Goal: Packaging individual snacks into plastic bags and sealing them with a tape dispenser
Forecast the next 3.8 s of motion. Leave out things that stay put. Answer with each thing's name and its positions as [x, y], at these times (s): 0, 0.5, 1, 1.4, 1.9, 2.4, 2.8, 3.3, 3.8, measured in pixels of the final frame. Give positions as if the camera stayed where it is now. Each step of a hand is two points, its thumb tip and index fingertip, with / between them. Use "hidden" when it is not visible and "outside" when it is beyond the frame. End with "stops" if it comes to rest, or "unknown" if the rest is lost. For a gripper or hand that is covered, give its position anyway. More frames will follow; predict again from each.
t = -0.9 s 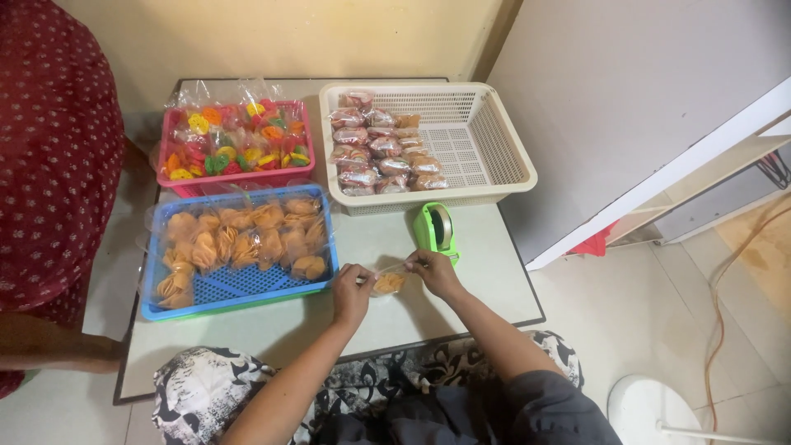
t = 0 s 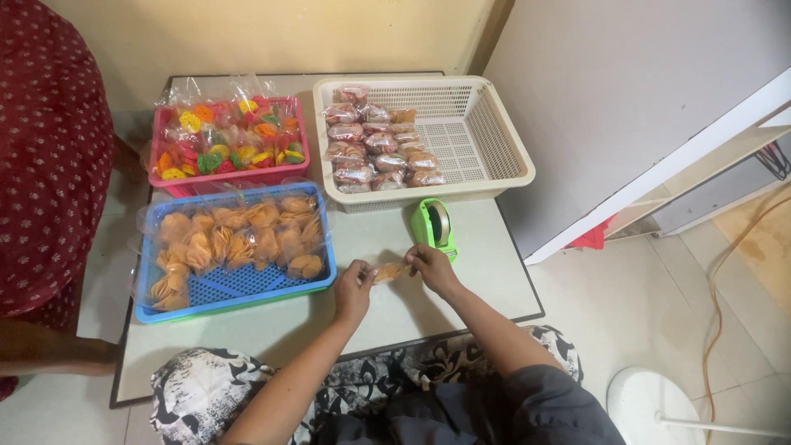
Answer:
right hand: [408, 258]/[406, 260] [409, 264]/[407, 270] [408, 276]/[404, 279] [412, 275]/[408, 277] [414, 274]/[410, 277] [416, 269]/[412, 273] [414, 264]/[410, 269] [411, 262]/[407, 268] [409, 275]/[408, 266]

